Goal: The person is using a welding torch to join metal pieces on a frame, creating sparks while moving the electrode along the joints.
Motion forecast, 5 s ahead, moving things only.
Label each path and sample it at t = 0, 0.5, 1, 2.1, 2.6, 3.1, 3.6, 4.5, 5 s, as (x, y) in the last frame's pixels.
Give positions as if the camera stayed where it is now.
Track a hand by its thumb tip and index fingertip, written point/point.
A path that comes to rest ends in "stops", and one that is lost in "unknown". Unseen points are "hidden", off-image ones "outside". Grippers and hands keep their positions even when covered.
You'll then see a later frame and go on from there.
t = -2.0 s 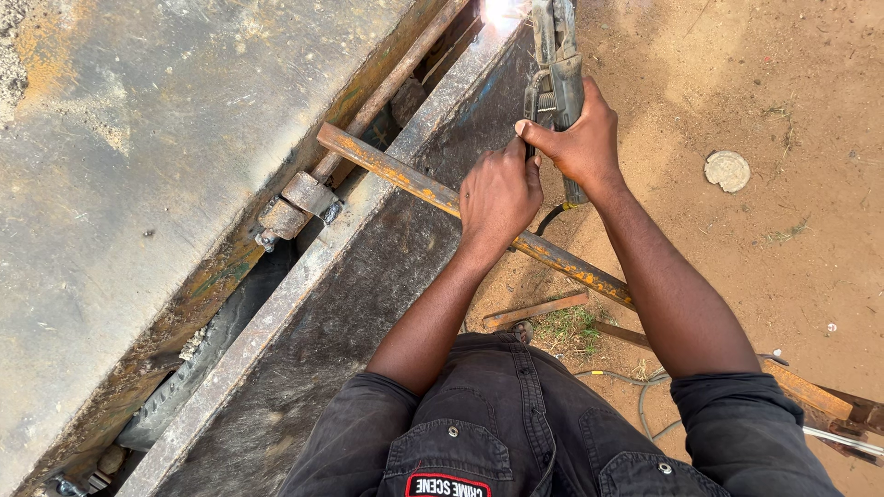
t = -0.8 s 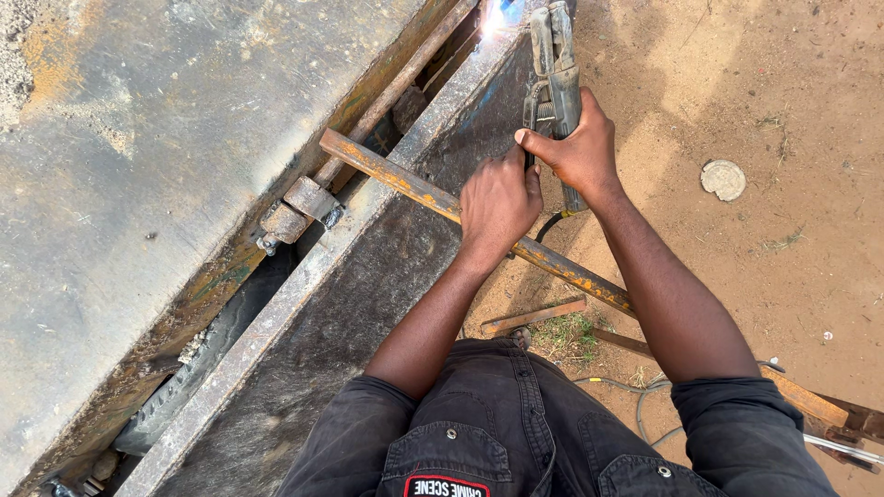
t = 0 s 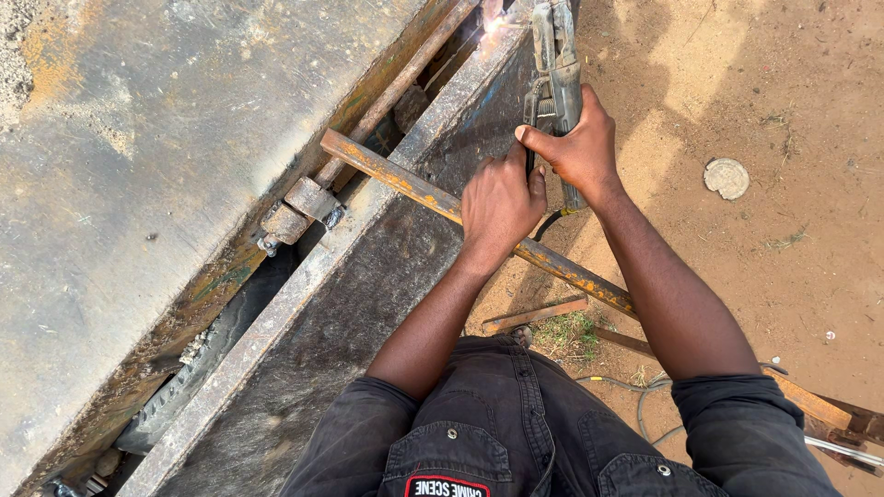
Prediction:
left hand: (537, 175)/(518, 159) (538, 174)/(519, 162) (538, 175)/(519, 163) (542, 179)/(517, 154) (544, 178)/(519, 159) (545, 175)/(518, 155) (546, 175)/(518, 148) (549, 174)/(514, 138) (551, 177)/(515, 136)

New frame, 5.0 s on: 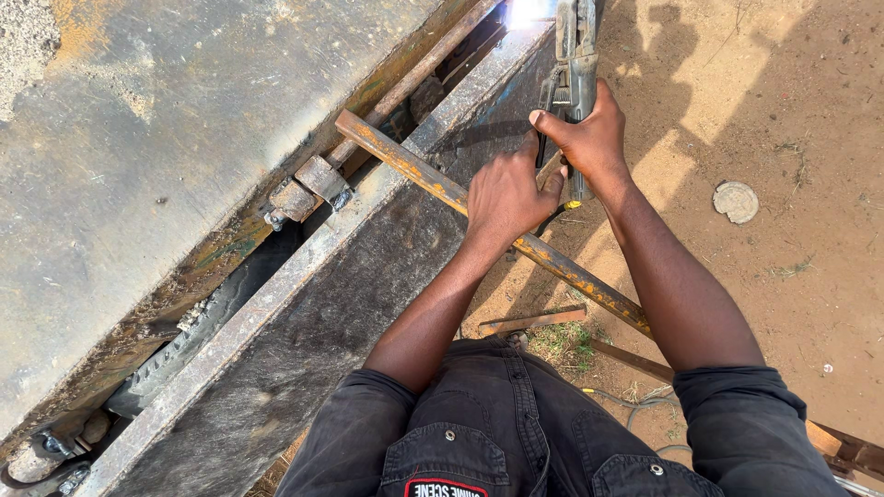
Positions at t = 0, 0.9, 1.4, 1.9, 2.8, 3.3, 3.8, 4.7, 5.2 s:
left hand: (557, 179)/(524, 136) (560, 183)/(529, 144) (564, 183)/(529, 137) (563, 183)/(530, 144) (561, 186)/(528, 147) stops

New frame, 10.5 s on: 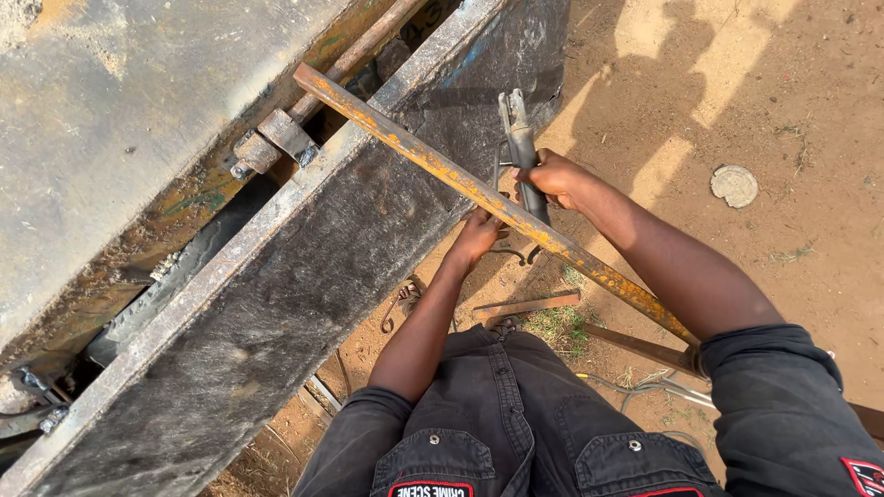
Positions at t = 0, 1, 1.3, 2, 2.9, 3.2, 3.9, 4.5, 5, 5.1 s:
welding electrode holder with rod: (522, 152) (366, 365) (253, 469) outside outside outside outside outside outside outside
left hand: (510, 206)/(511, 202) (355, 419)/(356, 405) outside outside outside outside outside outside outside outside
right hand: (515, 173)/(522, 165) (404, 399)/(403, 372) outside/(261, 489) outside outside outside outside outside outside outside

